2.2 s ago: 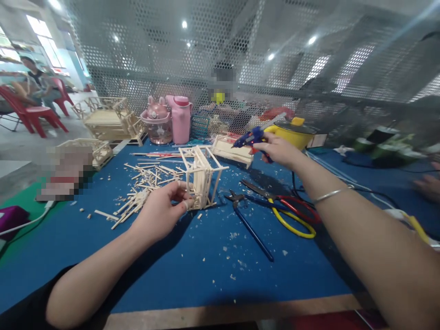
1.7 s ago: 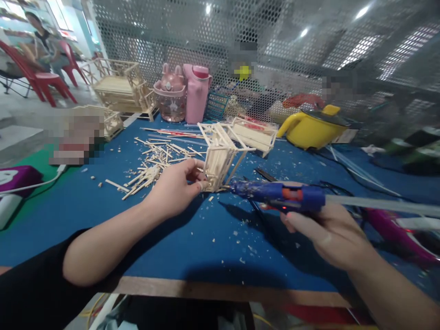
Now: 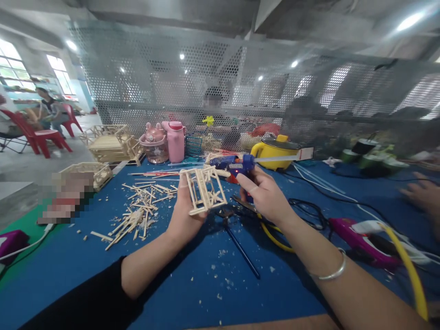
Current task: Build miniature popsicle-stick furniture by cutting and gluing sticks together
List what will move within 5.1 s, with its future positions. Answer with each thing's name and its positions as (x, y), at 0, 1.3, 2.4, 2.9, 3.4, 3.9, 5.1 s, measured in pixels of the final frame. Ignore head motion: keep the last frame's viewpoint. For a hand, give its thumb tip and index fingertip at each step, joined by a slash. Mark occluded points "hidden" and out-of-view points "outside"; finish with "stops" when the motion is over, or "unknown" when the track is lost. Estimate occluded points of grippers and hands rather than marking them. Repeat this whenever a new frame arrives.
miniature wooden stick bed: (205, 189) (159, 205) (185, 206) (191, 205) (192, 200) (193, 204) (176, 207)
left hand: (212, 207)/(186, 171) (145, 194)/(155, 187) (182, 192)/(189, 182) (169, 205)/(170, 190) (193, 239)/(195, 222) (189, 243)/(191, 223) (165, 249)/(167, 207)
right hand: (236, 174)/(233, 178) (210, 198)/(206, 194) (211, 208)/(213, 206) (209, 218)/(213, 217) (214, 217)/(216, 218) (202, 235)/(197, 233) (194, 252)/(196, 255)

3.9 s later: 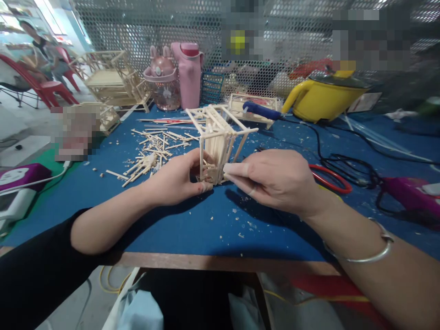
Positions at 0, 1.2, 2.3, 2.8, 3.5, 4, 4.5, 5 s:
miniature wooden stick bed: (218, 145) (195, 149) (222, 139) (223, 140) (223, 138) (225, 139) (226, 140) (228, 143)
left hand: (211, 187)/(214, 167) (184, 191)/(185, 149) (216, 170)/(208, 124) (218, 171)/(210, 124) (216, 162)/(208, 127) (216, 163)/(210, 130) (217, 173)/(209, 130) (211, 152)/(202, 121)
right hand: (230, 177)/(222, 177) (220, 193)/(222, 197) (222, 164)/(224, 167) (220, 162)/(225, 164) (221, 162)/(221, 159) (226, 162)/(220, 157) (261, 152)/(256, 139) (261, 145)/(267, 134)

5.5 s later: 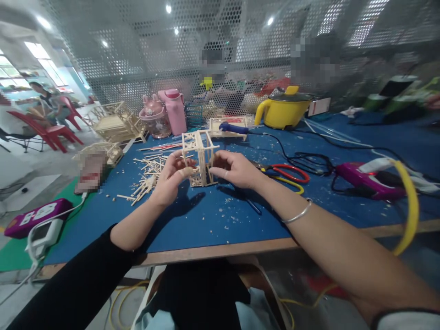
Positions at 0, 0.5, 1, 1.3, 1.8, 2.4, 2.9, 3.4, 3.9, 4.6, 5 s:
miniature wooden stick bed: (200, 159) (195, 160) (197, 159) (196, 159) (194, 160) (193, 160) stops
left hand: (193, 171)/(189, 153) (199, 175)/(188, 156) (197, 170)/(186, 153) (197, 173)/(186, 154) (197, 174)/(186, 153) (196, 171)/(186, 151) (197, 173)/(189, 153) (169, 166)/(165, 153) (159, 151)/(161, 158) (171, 152)/(168, 155) (168, 151)/(167, 167)
right hand: (210, 170)/(214, 169) (207, 167)/(212, 171) (208, 167)/(213, 172) (208, 168)/(211, 172) (208, 168)/(212, 172) (205, 175)/(194, 171) (205, 174)/(193, 172) (204, 175)/(194, 171) (226, 149)/(220, 145) (232, 144)/(234, 146) (208, 146)/(206, 152)

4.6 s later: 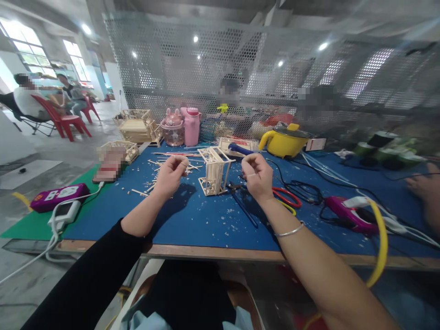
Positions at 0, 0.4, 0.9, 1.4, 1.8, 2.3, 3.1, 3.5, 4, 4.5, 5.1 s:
left hand: (191, 161)/(187, 162) (195, 160)/(187, 172) (192, 164)/(201, 158) unknown
right hand: (241, 162)/(243, 164) (227, 162)/(222, 166) (179, 179)/(171, 171) unknown

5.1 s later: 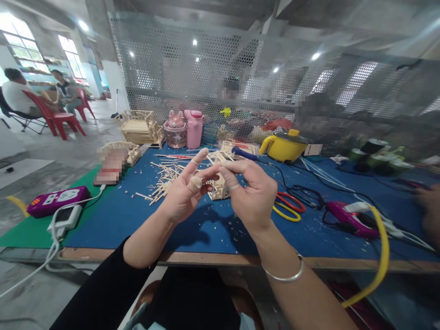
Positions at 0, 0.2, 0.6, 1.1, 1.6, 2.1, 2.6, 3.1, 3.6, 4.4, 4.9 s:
miniature wooden stick bed: (220, 176) (220, 176) (220, 176) (220, 176) (220, 176) (220, 176) (220, 176) (220, 176) (220, 176) (220, 176) (229, 174)
left hand: (200, 176)/(207, 151) (207, 178)/(208, 152) (208, 171)/(192, 154) (210, 174)/(193, 163) (209, 176)/(196, 167) (206, 180)/(205, 183) (211, 174)/(198, 179) (208, 171)/(197, 180) (221, 208)/(222, 166) (214, 204)/(214, 187) (212, 196)/(217, 189)
right hand: (225, 168)/(224, 165) (242, 164)/(239, 172) (213, 192)/(214, 187) (213, 183)/(209, 184) (212, 183)/(208, 190) (210, 190)/(206, 199) (205, 191)/(203, 202) (210, 183)/(207, 183) (207, 206)/(216, 209) (235, 191)/(232, 186) (230, 183)/(231, 185)

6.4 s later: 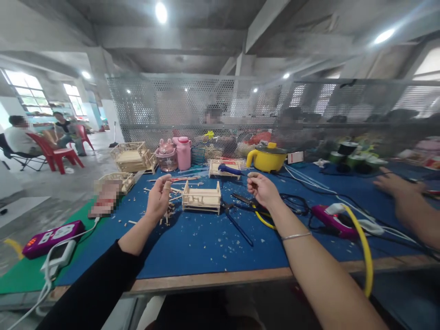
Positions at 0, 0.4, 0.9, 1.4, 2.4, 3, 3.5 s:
left hand: (170, 182)/(171, 177) (180, 190)/(179, 179) (177, 186)/(178, 181) (161, 178)/(165, 188) (157, 189)/(161, 185) (155, 204)/(156, 206) (160, 186)/(163, 186)
right hand: (248, 179)/(250, 175) (284, 176)/(289, 171) (250, 189)/(246, 187) (249, 183)/(247, 185) (243, 214)/(245, 218) (262, 206)/(263, 208) (228, 218)/(236, 201)

